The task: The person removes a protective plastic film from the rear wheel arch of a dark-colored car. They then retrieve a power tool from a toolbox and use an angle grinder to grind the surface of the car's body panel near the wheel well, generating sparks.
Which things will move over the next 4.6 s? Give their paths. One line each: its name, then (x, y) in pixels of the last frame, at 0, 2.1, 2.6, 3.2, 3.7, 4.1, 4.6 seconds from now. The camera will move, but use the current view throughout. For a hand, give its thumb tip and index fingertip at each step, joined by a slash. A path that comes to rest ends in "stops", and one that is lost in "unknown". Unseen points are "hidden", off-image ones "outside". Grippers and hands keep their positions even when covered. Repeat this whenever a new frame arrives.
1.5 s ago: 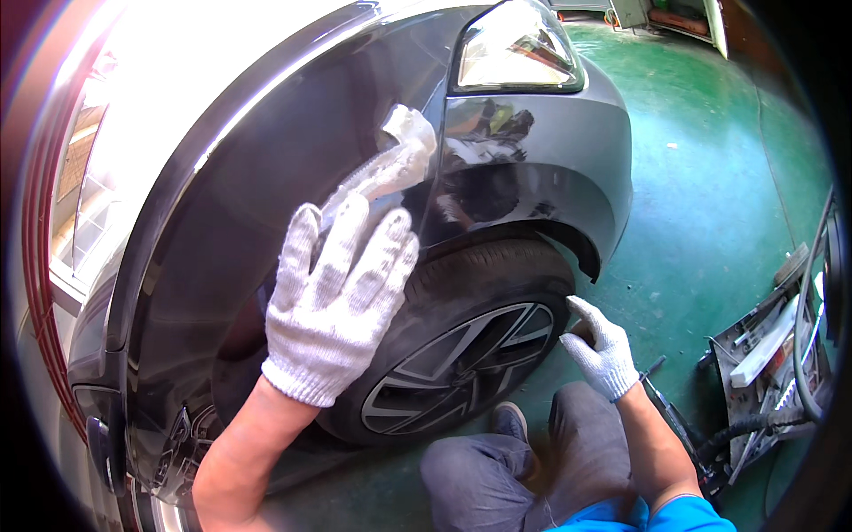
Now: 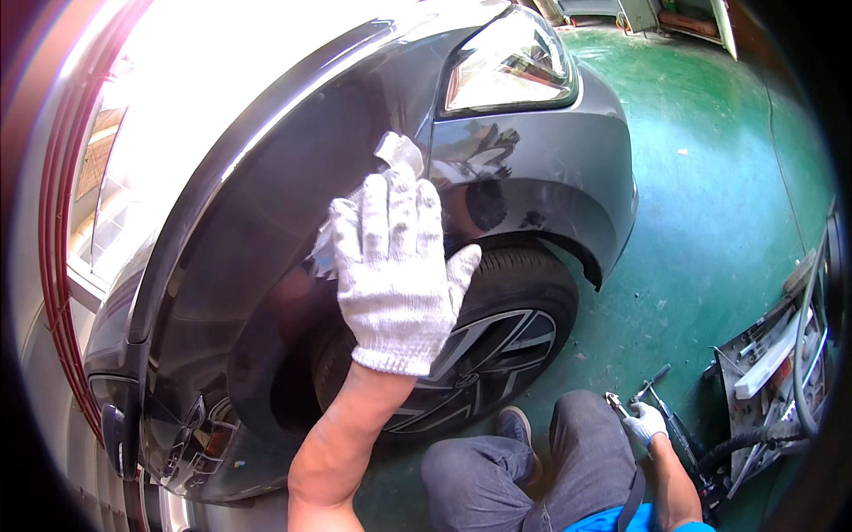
ratchet wrench with teal handle: hidden (661, 403) (603, 358) (504, 474) (566, 523) outside (706, 399)
metal file with dark handle: hidden hidden hidden hidden (695, 435) (701, 425) (724, 379)
left hand: (468, 251)/(423, 190) (521, 377)/(533, 341) (602, 354)/(604, 328) (545, 414)/(554, 402) (572, 518)/(574, 517) (561, 519)/(566, 513) (719, 314)/(712, 296)
right hand: (627, 421)/(632, 409) (652, 422)/(654, 415) (589, 394)/(610, 351) (644, 443)/(647, 438) (699, 437)/(699, 435) (620, 491)/(623, 479) (673, 412)/(646, 426)

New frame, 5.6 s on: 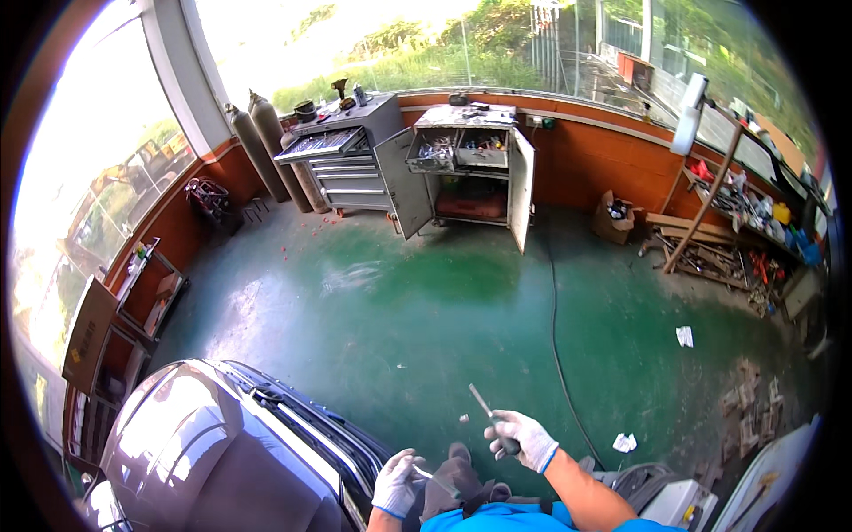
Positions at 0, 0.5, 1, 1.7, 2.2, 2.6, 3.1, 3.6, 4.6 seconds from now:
ratchet wrench with teal handle: (437, 481) (380, 320) (355, 242) (363, 174) (334, 146) (347, 131) (350, 139) (349, 125) (357, 112)
metal file with dark handle: (491, 416) (477, 270) hidden hidden hidden hidden hidden hidden hidden
left hand: (407, 459)/(412, 453) (352, 294)/(357, 293) (336, 231)/(340, 233) (358, 181)/(361, 182) (333, 155)/(336, 152) (322, 153)/(323, 153) (326, 160)/(326, 162) stops
right hand: (497, 429)/(492, 421) (479, 272)/(480, 276) (422, 192)/(421, 193) (362, 179)/(364, 187) (340, 148)/(340, 155) (354, 132)/(352, 140) (357, 142)/(355, 148) (347, 131)/(349, 132) (385, 235)/(386, 241)

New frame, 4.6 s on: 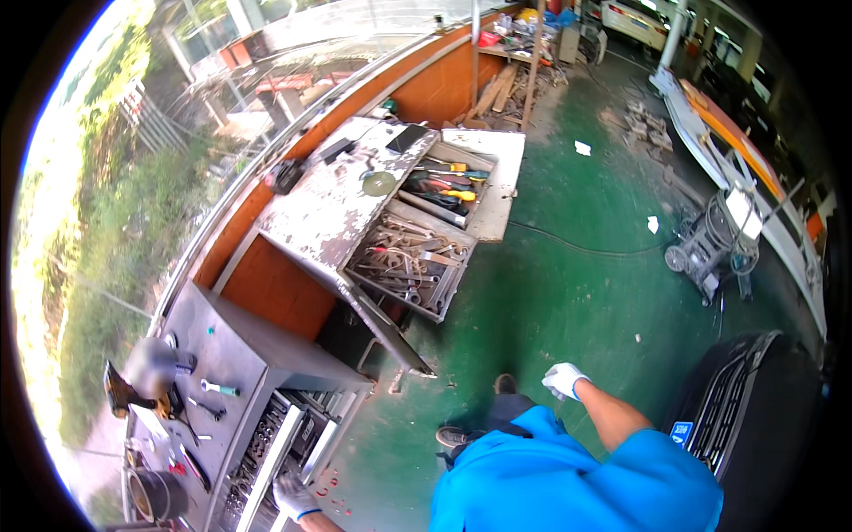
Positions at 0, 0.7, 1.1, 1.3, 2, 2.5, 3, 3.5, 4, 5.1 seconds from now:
tool chest drawer of sockets: (264, 465) (243, 452) (243, 452) (243, 452) hidden hidden hidden hidden hidden hidden
metal drawer of wrenches: (410, 259) (410, 259) (412, 260) (394, 251) (369, 259) hidden hidden hidden hidden hidden
metal drawer of screwdrivers: (449, 184) (449, 184) (449, 184) (449, 184) (449, 184) (433, 160) hidden hidden hidden hidden
left hand: (274, 481)/(280, 477) (458, 319)/(459, 320) (456, 302)/(451, 296) (434, 294)/(427, 286) (512, 249)/(512, 242) (437, 206)/(439, 205) (489, 212)/(488, 212) (540, 241)/(539, 243) (644, 192)/(641, 195) (711, 191)/(711, 192)
right hand: (542, 381)/(544, 382) (610, 364)/(610, 363) (603, 339)/(603, 337) (610, 328)/(609, 327) (599, 341)/(600, 340) (572, 482)/(571, 482) (600, 411)/(597, 410) (653, 364)/(652, 365) (668, 318)/(666, 316) (715, 291)/(712, 291)

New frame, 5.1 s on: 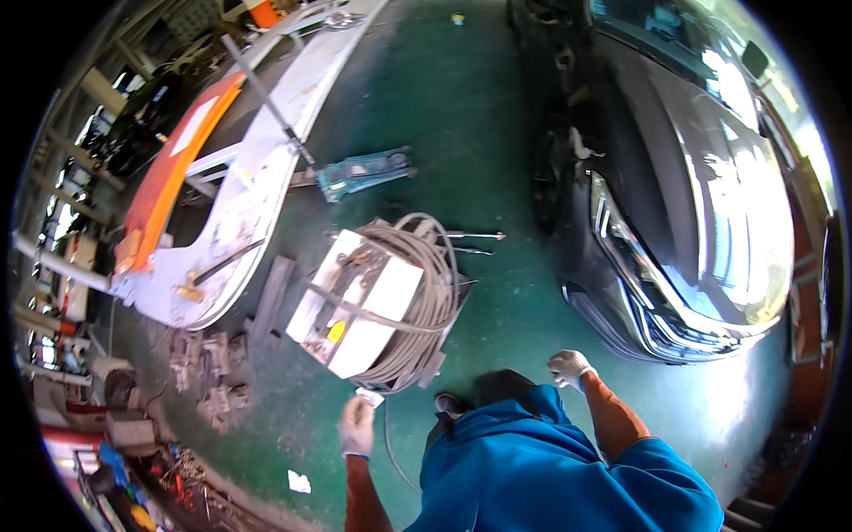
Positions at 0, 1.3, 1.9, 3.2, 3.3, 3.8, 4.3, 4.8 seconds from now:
slide hammer with hook tip: (470, 250) (458, 246) (451, 243) (441, 296) (441, 296) (441, 296) hidden hidden
slide hammer with pointed tip: (475, 235) (475, 235) (475, 235) (475, 235) (475, 235) (468, 236) (510, 205) (548, 220)
black welding gun with sleeved cable: hidden (428, 209) (428, 209) (428, 209) (428, 209) (424, 214) (435, 146) (441, 130)
left hand: (372, 404)/(370, 396) (351, 297)/(332, 304) (359, 318)/(342, 327) (356, 318)/(342, 326) (355, 316)/(340, 324) (350, 317)/(336, 324) (376, 227)/(361, 235) (399, 141)/(403, 137)
right hand: (558, 368)/(555, 368) (480, 254)/(479, 251) (455, 248)/(464, 252) (467, 246)/(465, 241) (469, 238)/(467, 229) (468, 238)/(470, 236) (491, 207)/(495, 204) (542, 221)/(539, 222)

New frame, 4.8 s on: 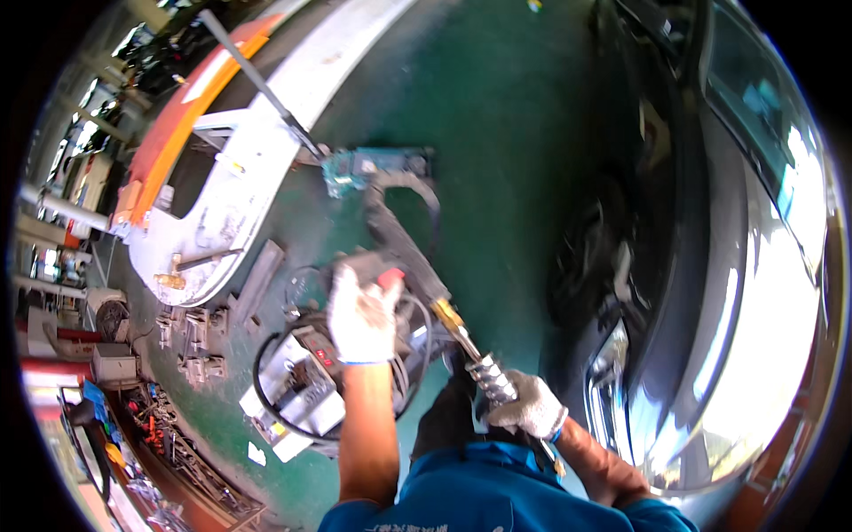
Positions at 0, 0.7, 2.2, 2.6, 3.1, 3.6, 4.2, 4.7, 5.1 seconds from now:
slide hammer with pointed tip: (510, 403) (468, 453) (539, 480) (551, 476) (521, 417) (483, 380) (492, 366) (427, 354) (423, 349)
black welding gun with sleeved cable: (403, 262) (262, 288) (207, 403) (220, 475) (326, 494) (334, 449) stops
left hand: (338, 273)/(350, 257) (164, 379)/(171, 322) (142, 392)/(152, 379) (174, 469)/(178, 448) (290, 505)/(294, 498) (264, 441)/(250, 433) (279, 390)/(255, 379) (293, 388)/(274, 379) (291, 396)/(278, 390)
right hand: (495, 419)/(499, 398) (485, 491)/(478, 464) (525, 465)/(532, 456) (536, 458)/(541, 444) (504, 395)/(512, 381) (505, 341)/(508, 345) (508, 343)/(514, 345) (434, 340)/(434, 342) (431, 391)/(432, 392)

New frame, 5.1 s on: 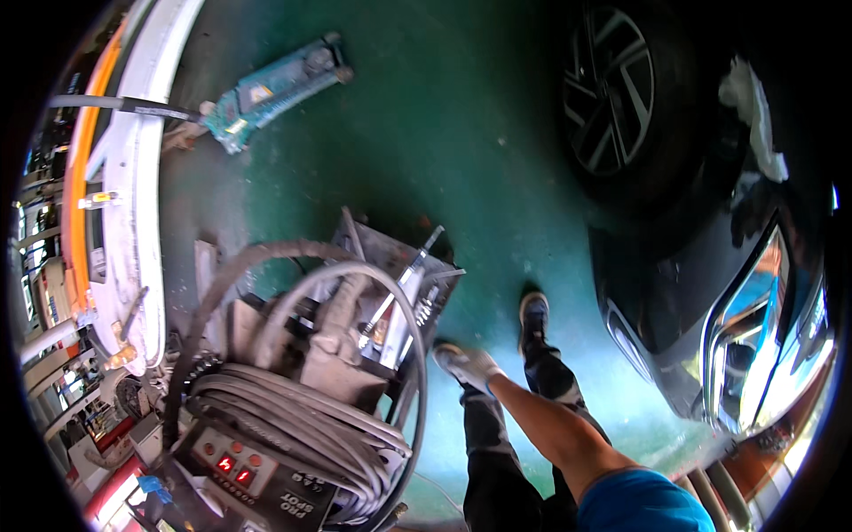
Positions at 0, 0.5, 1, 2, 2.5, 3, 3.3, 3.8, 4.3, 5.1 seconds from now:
spot welder cart with coiled cables: (293, 406) (303, 413) (306, 308) (361, 450) (331, 376) (333, 406) (342, 415) (383, 420) (395, 443) (424, 431)
left hand: (231, 530)/(215, 518) (230, 524)/(203, 511) (214, 494)/(188, 475) outside (469, 431)/(440, 414) (443, 463)/(422, 463) (463, 482)/(446, 483) (513, 495)/(495, 495) (538, 502)/(518, 506) (582, 459)/(566, 471)
right hand: (453, 366)/(454, 366) (443, 402)/(438, 379) (408, 243)/(399, 243) (467, 470)/(465, 466) (659, 466)/(658, 466) (675, 480)/(674, 478) (720, 425)/(718, 425) (742, 403)/(739, 403) (786, 324)/(783, 323) (787, 216)/(782, 211)

